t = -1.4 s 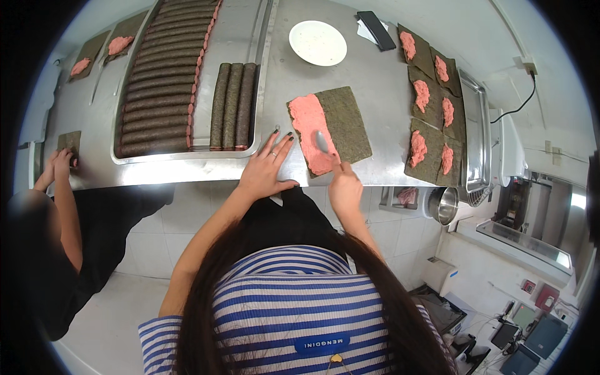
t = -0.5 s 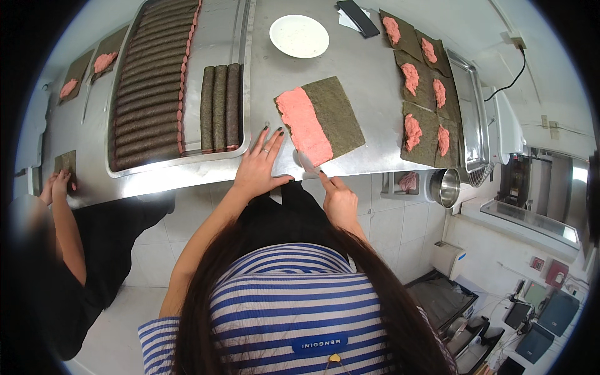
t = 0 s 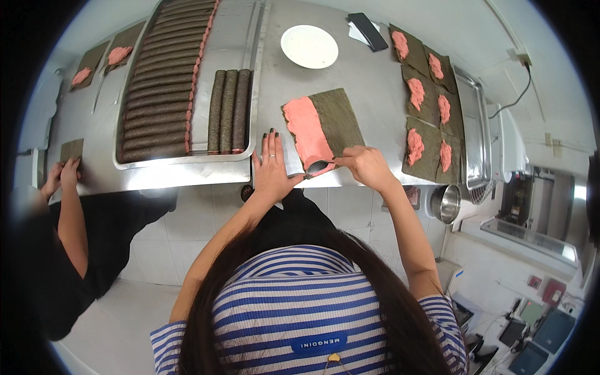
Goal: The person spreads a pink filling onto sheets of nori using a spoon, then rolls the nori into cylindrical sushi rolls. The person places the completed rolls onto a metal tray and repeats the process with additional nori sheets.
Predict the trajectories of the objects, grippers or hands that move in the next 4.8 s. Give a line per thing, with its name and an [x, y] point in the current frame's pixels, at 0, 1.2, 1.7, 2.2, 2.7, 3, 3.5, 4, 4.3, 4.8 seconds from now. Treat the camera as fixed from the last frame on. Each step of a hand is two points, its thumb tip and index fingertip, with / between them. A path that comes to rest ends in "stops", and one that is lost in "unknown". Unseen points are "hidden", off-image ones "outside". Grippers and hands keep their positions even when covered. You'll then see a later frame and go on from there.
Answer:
metal spoon: [333, 161] [347, 79] [341, 76] [341, 76] [341, 76] [341, 76] [333, 76] [344, 83] stops
nori sheet with pink filling: [322, 130] [320, 132] [312, 136] [308, 140] [307, 142] [306, 142] [306, 141] [306, 140] [306, 142] [310, 134]
left hand: [300, 178]/[276, 135] [293, 181]/[268, 138] [290, 185]/[261, 142] [286, 191]/[258, 145] [286, 193]/[257, 147] unknown
right hand: [351, 163]/[337, 160] [352, 87]/[343, 82] [350, 68]/[353, 61] [351, 36]/[366, 32] [349, 36]/[363, 33] [355, 33]/[371, 30] [333, 90]/[333, 84] [340, 93]/[339, 92] [340, 95]/[340, 93] [349, 97]/[344, 84]

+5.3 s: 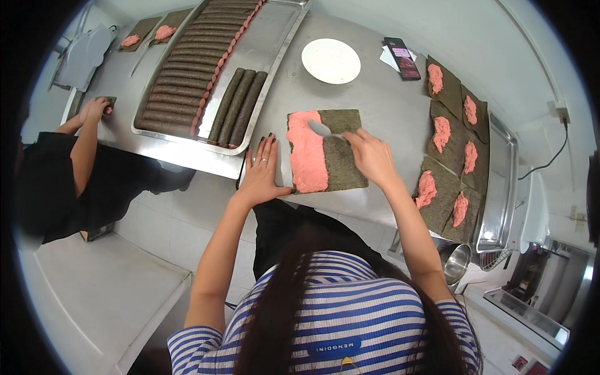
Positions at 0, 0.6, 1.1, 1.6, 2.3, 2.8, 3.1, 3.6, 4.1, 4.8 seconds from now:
metal spoon: [335, 135] [328, 182] [326, 186] [327, 186] [325, 171] [326, 144] [321, 146] [316, 107] [325, 138] [329, 180]
right hand: [353, 146]/[345, 139] [348, 174]/[336, 170] [348, 191]/[335, 183] [349, 191]/[337, 184] [346, 172]/[332, 166] [346, 146]/[333, 141] [342, 143]/[329, 139] [334, 112]/[322, 107] [342, 142]/[329, 139] [346, 182]/[333, 175]

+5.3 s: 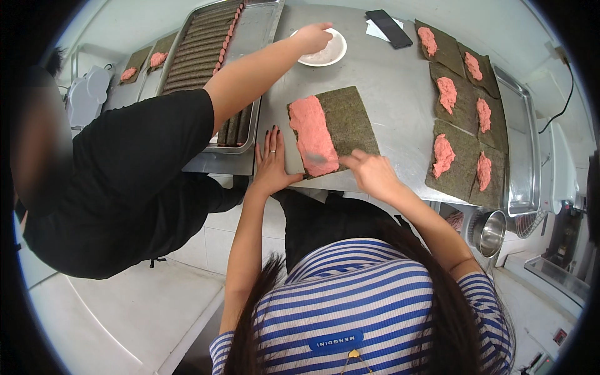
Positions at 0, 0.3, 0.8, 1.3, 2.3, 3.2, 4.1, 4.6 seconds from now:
metal spoon: [336, 160] [336, 169] [326, 132] [314, 97] [331, 142] [340, 159] [339, 175] [329, 105]
right hand: [357, 171]/[345, 161] [355, 179]/[343, 168] [346, 132]/[331, 129] [332, 100]/[320, 97] [350, 144]/[337, 139] [361, 163]/[348, 158] [358, 180]/[346, 173] [344, 103]/[335, 102]

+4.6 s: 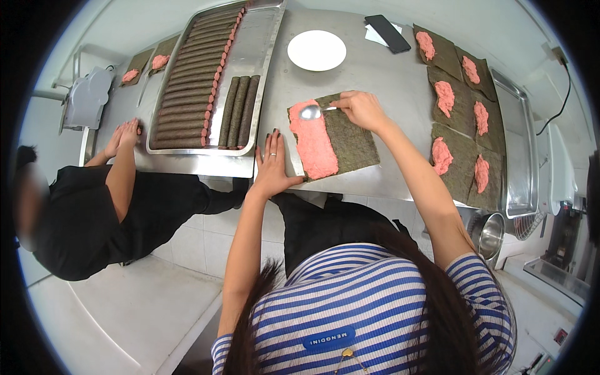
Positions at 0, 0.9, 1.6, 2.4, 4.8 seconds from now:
metal spoon: [328, 109] [338, 104] [372, 90] [354, 71] [354, 71]
left hand: [300, 181]/[278, 134] [300, 181]/[277, 134] [301, 180]/[280, 138] [293, 177]/[292, 171] [308, 142]/[317, 127]
right hand: [343, 107]/[334, 106] [352, 108]/[346, 105] [382, 100]/[372, 97] [334, 180]/[329, 175] [321, 176]/[328, 156]

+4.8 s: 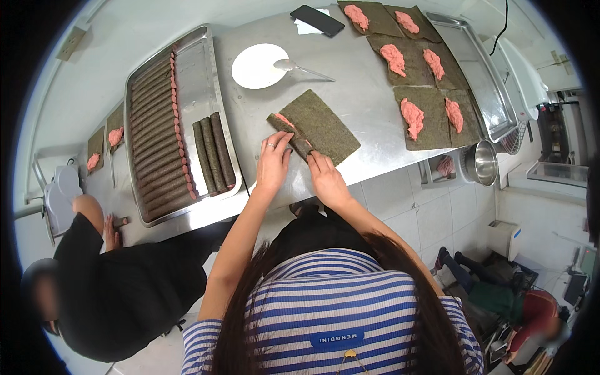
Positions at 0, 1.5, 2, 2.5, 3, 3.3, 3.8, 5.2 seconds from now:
nori sheet with pink filling: [314, 131] [313, 134] [314, 146] [314, 146] [313, 145] [315, 145] [314, 143] [314, 139]
left hand: [288, 151]/[291, 134] [285, 146]/[290, 138] [292, 168]/[293, 157] [289, 167]/[291, 154] [286, 167]/[285, 154] [286, 164]/[286, 148] [291, 162]/[293, 149] [286, 155]/[291, 142]
right hand: [313, 176]/[312, 156] [320, 161]/[317, 151] [320, 169]/[320, 162] [345, 169]/[343, 160] [339, 167]/[338, 162] [323, 167]/[319, 155] [317, 162]/[316, 152] [336, 154]/[336, 148]

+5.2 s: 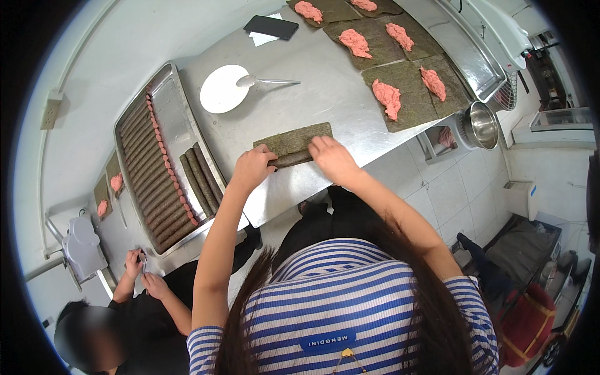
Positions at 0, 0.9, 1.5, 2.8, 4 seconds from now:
left hand: [271, 169]/[273, 156] [276, 166]/[275, 156] [275, 160]/[275, 144] [272, 164]/[269, 154] [263, 168]/[261, 158]
right hand: [318, 157]/[317, 151] [324, 154]/[323, 149] [297, 156]/[295, 148] [312, 146]/[311, 144] [330, 139]/[327, 135]

